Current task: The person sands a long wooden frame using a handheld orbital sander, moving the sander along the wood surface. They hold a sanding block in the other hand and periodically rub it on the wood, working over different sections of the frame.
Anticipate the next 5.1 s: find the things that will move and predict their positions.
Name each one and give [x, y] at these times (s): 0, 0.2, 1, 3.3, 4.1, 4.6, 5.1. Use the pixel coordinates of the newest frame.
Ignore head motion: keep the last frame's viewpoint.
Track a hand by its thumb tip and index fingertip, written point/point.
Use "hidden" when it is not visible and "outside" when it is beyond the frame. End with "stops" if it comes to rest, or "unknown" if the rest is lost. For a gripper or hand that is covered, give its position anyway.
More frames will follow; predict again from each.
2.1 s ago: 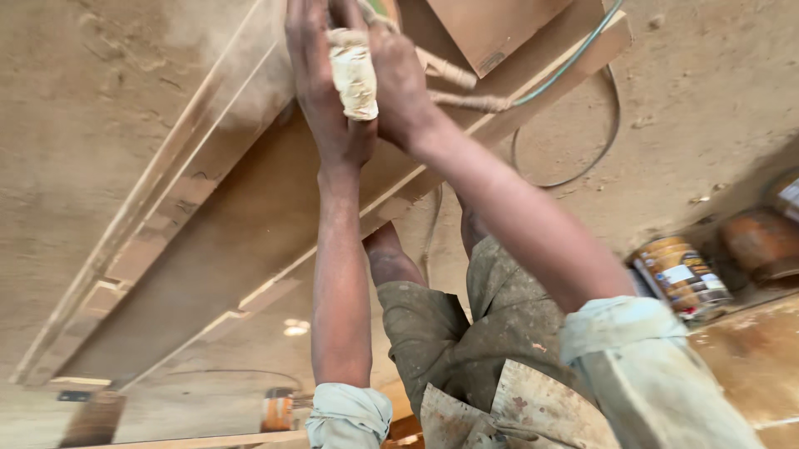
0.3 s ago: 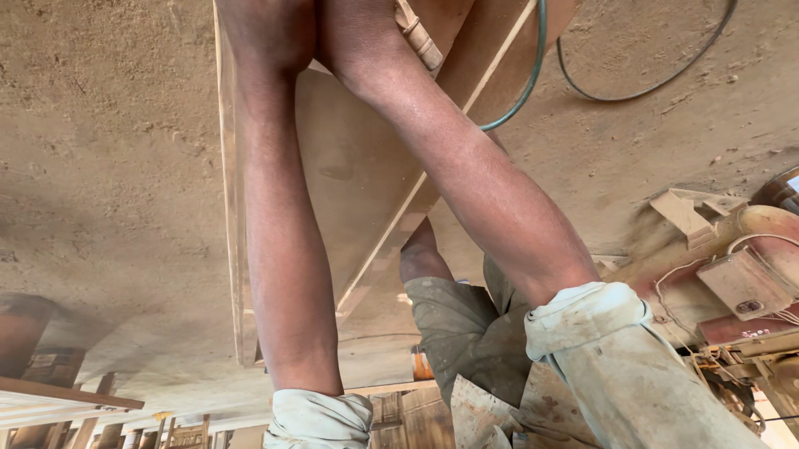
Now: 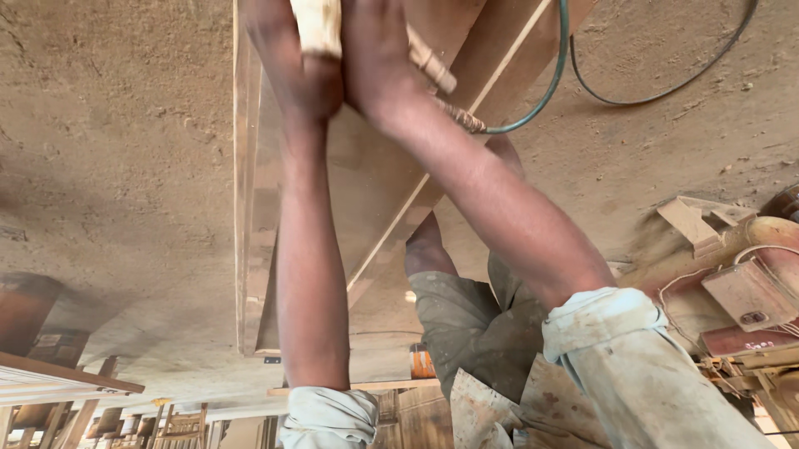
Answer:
orbital sander with round pad and air hose: [368, 19] [359, 38] [425, 57] [421, 52] [387, 50] [346, 44] [308, 39]
right hand: [338, 14]/outside [343, 53]/[347, 19] [409, 71]/[415, 57] [412, 71]/[416, 34] [352, 75]/[347, 45] unknown

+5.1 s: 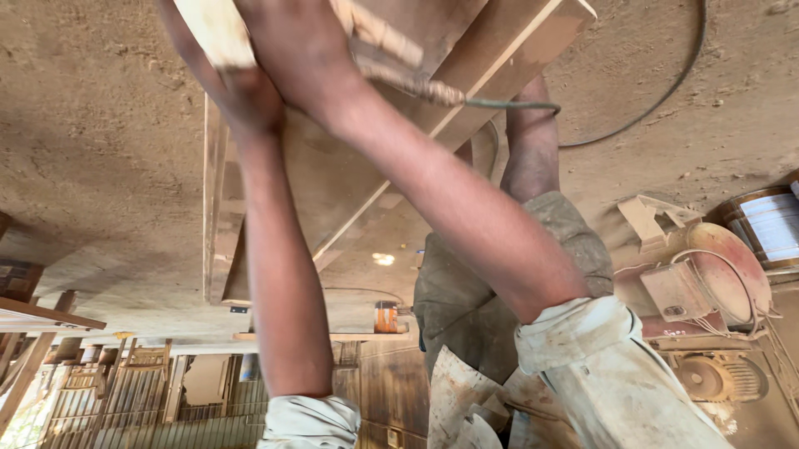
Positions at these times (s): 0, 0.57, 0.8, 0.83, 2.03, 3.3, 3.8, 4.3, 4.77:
orbital sander with round pad and air hose: [306, 12] [367, 73] [379, 40] [387, 38] [386, 71] [550, 58] [403, 63] [316, 50] [476, 70]
left hand: [229, 42]/outside [365, 125]/[353, 87] [382, 81]/[369, 50] [389, 78]/[375, 46] [382, 110]/[364, 79] [560, 67]/[548, 33] [330, 74]/[295, 47] [297, 106]/[258, 55] [495, 96]/[481, 62]

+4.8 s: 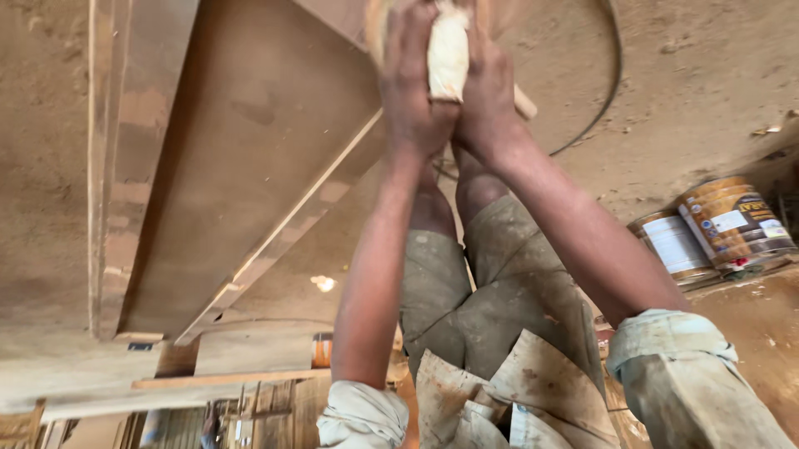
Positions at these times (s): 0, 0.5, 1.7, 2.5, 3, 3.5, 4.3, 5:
orbital sander with round pad and air hose: [434, 25] outside [481, 49] [393, 141] [317, 195] [342, 172] outside [371, 132]
left hand: [455, 55]/[441, 12] outside [550, 37]/[518, 11] [435, 172]/[408, 136] [313, 249]/[312, 196] [336, 232]/[332, 172] unknown
right hand: [425, 68]/[443, 21] [534, 12]/outside [523, 54]/[506, 35] [434, 154]/[421, 119] [340, 209]/[327, 183] [361, 189]/[345, 166] outside [408, 144]/[401, 116]

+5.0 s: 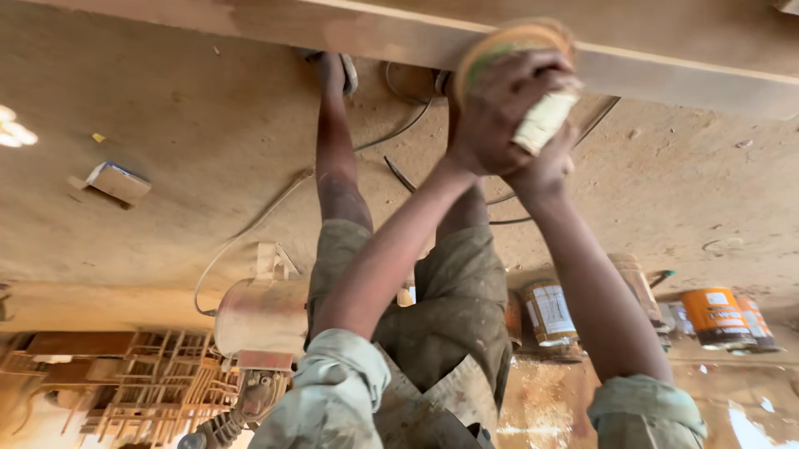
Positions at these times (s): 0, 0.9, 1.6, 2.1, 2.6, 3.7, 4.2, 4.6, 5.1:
orbital sander with round pad and air hose: [514, 72] [361, 34] [315, 45] [403, 77] [210, 26] [135, 28] [399, 67] [421, 66] outside
left hand: [562, 128]/[575, 79] [401, 59]/[412, 10] [331, 93]/[329, 48] [443, 131]/[451, 79] [219, 52]/outside unknown
right hand: [500, 115]/[523, 88] [363, 66]/[382, 54] [308, 108]/[334, 72] [386, 137]/[408, 107] [255, 75]/[250, 40] [141, 55]/[150, 46] [450, 113]/[434, 81] [433, 106]/[438, 84] [76, 89]/[35, 29]

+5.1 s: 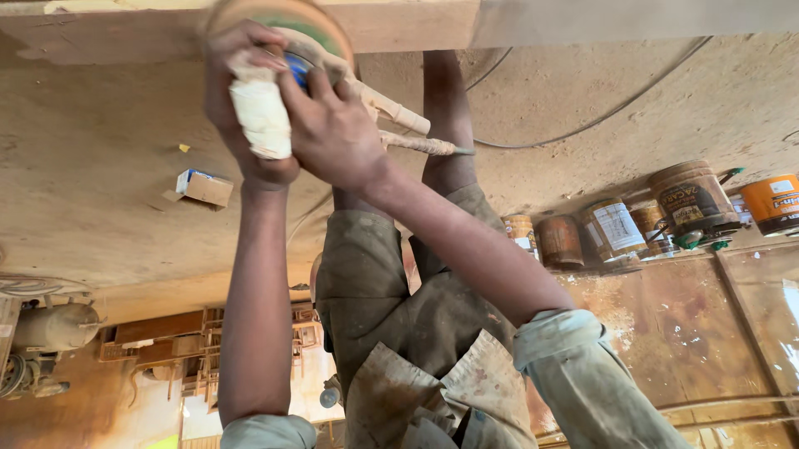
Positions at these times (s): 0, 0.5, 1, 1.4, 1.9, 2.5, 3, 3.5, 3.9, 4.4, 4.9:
orbital sander with round pad and air hose: [290, 62] outside [337, 24] [577, 27] [485, 9] outside outside outside [197, 7] [193, 16] outside
left hand: [284, 145]/[294, 51] outside [353, 28]/outside [667, 83]/[682, 24] [569, 41]/outside [259, 30]/outside [324, 16]/outside [319, 108]/[235, 26] [302, 134]/[198, 29] [208, 87]/outside outside
right hand: [299, 119]/[283, 67] [579, 18]/outside [384, 57]/outside [554, 95]/[583, 38] [481, 88]/[509, 36] [310, 70]/[295, 11] [326, 22]/outside [243, 31]/outside [212, 35]/outside [287, 68]/[261, 37] [20, 112]/outside

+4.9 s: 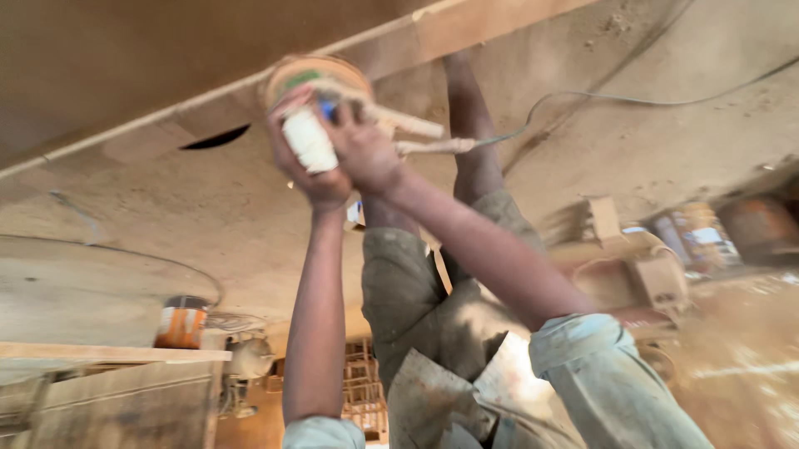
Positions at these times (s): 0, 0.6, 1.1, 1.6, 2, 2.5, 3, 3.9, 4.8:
orbital sander with round pad and air hose: [325, 106] [376, 30] [396, 47] outside [452, 39] [206, 117] [236, 93] [537, 34] [427, 32]
left hand: [325, 140]/[307, 89] [389, 98]/[362, 17] [420, 113]/[391, 28] [672, 30]/outside [520, 49]/[488, 0] [171, 170]/[175, 122] [206, 128]/[216, 77] [641, 58]/outside [453, 53]/[444, 3]
right hand: [332, 140]/[314, 94] [358, 90]/[367, 22] [370, 100]/[381, 43] [604, 42]/[597, 18] [492, 53]/[487, 26] [254, 163]/[228, 114] [255, 126]/[255, 69] [564, 82]/[568, 54] [403, 69]/[463, 12]

